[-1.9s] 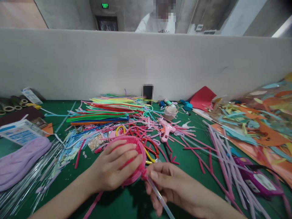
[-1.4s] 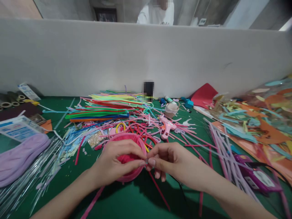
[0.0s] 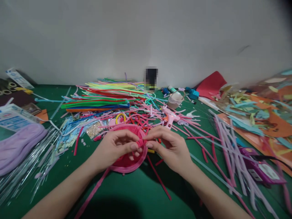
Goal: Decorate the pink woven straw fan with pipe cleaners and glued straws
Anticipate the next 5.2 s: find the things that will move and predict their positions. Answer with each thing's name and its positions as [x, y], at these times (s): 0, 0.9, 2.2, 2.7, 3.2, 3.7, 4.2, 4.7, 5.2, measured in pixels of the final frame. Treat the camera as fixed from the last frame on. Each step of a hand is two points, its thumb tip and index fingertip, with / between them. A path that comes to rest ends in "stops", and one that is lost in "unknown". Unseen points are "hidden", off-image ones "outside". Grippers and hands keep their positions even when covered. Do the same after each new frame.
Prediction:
long translucent glue stick: [192, 157] [187, 153] [203, 162] [191, 151] [191, 151] [191, 151] [191, 151] [191, 151] [180, 157]
left hand: [142, 144]/[141, 144] [142, 146]/[142, 142] [127, 120]/[125, 124] [126, 122]/[127, 123] [126, 123]/[127, 121] [125, 123]/[127, 123] [123, 121]/[125, 122] [126, 93]/[126, 90] [138, 102]/[138, 101]
right hand: [145, 142]/[144, 142] [145, 146]/[138, 138] [162, 131]/[157, 126] unknown

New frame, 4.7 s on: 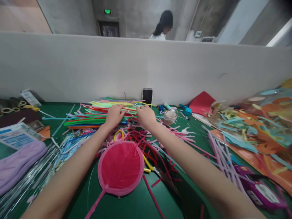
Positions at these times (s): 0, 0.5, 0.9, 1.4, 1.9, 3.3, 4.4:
long translucent glue stick: [172, 160] [171, 171] [170, 180] [171, 200] [171, 201] [165, 182] [179, 177]
red pipe cleaner: hidden [118, 119] [86, 173] [96, 168] [100, 172] [108, 171] [115, 168]
left hand: [126, 111]/[126, 108] [136, 120]/[136, 119] [130, 145]/[133, 142] [130, 146]/[133, 143] [137, 154]/[138, 157] [139, 162]/[140, 168] [138, 167]/[133, 175]
right hand: [138, 117]/[139, 114] [141, 118]/[141, 120] [165, 156]/[165, 152] [140, 149]/[135, 144] [139, 150]/[135, 149] [142, 163]/[144, 165] [144, 173]/[143, 180]

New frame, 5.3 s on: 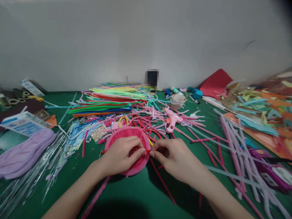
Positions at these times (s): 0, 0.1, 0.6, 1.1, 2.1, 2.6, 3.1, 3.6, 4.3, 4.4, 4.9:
long translucent glue stick: [194, 163] [192, 164] [184, 163] [184, 166] [172, 170] [171, 173] [176, 157] [177, 144] [181, 158] [181, 159] [182, 163]
red pipe cleaner: [125, 152] [126, 149] [147, 152] [146, 140] [144, 169] [143, 179] [144, 142] [126, 121] [132, 145] [134, 147] [131, 161]
left hand: [145, 150]/[142, 155] [145, 146]/[144, 151] [145, 148]/[143, 152] [144, 143]/[141, 151] [142, 163]/[140, 169] [142, 171]/[141, 179] [138, 144]/[139, 140] [123, 124]/[122, 121] [135, 135]/[140, 131] [140, 139]/[144, 135] [146, 145]/[143, 143]
right hand: [152, 152]/[151, 158] [153, 144]/[151, 148] [148, 154]/[151, 156] [151, 140]/[149, 143] [144, 175]/[149, 171] [141, 182]/[147, 180] [151, 149]/[148, 139] [162, 138]/[158, 136] [154, 141]/[147, 135] [153, 142]/[147, 138] [149, 146]/[144, 140]

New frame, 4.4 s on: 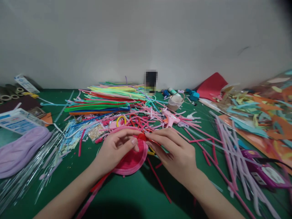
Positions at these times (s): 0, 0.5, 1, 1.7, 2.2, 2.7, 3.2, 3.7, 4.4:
long translucent glue stick: [178, 158] [179, 162] [174, 153] [179, 149] [179, 145] [180, 142] [190, 135] [156, 161] [159, 153]
red pipe cleaner: [132, 146] [129, 160] [131, 136] [126, 128] [127, 130] [129, 134] [112, 124] [118, 125] [136, 123]
left hand: [138, 138]/[142, 134] [144, 144]/[141, 143] [137, 134]/[136, 131] [126, 128]/[125, 125] [128, 131]/[128, 126] [132, 133]/[132, 129] [120, 120]/[119, 117] [112, 116]/[108, 115] [135, 140]/[141, 136]
right hand: [151, 141]/[145, 138] [147, 145]/[143, 139] [162, 149]/[161, 149] [161, 139]/[159, 143] [161, 138]/[157, 140] [161, 135]/[159, 138] [165, 130]/[163, 127] [136, 151]/[136, 161] [140, 143]/[140, 148]

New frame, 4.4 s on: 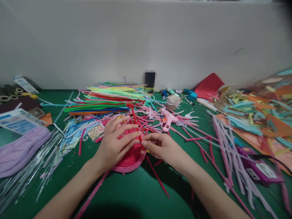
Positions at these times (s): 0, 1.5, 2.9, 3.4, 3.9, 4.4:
long translucent glue stick: [157, 150] [159, 150] [184, 143] [150, 154] [173, 140] [156, 155]
red pipe cleaner: [136, 122] [145, 146] [145, 135] [139, 152] [146, 133] [140, 153]
left hand: [134, 139]/[141, 134] [141, 148]/[145, 149] [139, 143]/[142, 144] [139, 142]/[137, 148] [141, 142]/[142, 147] [136, 141]/[133, 146]
right hand: [139, 141]/[140, 146] [142, 154]/[145, 154] [153, 135]/[150, 135] [145, 156]/[141, 158] [153, 134]/[150, 133] [151, 156]/[146, 160]

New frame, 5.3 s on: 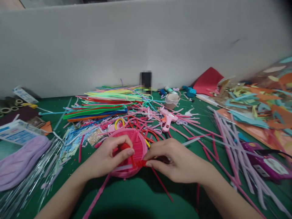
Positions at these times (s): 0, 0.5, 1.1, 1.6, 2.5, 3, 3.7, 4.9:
long translucent glue stick: [157, 155] [164, 137] [181, 147] [160, 162] [169, 148] [159, 144] [151, 152] [142, 177]
red pipe cleaner: [134, 161] [144, 135] [140, 148] [138, 171] [135, 149] [137, 137] [142, 150] [135, 149]
left hand: [135, 149]/[130, 155] [139, 140]/[137, 151] [133, 146]/[128, 151] [133, 163]/[117, 168] [140, 155]/[143, 138] [132, 137]/[131, 135] [138, 154]/[136, 149] [135, 143]/[133, 144]
right hand: [148, 163]/[144, 168] [150, 138]/[148, 138] [152, 150]/[148, 154] [150, 172]/[145, 176] [152, 149]/[146, 154] [147, 141]/[142, 142] [143, 154]/[141, 160] [143, 153]/[133, 146]

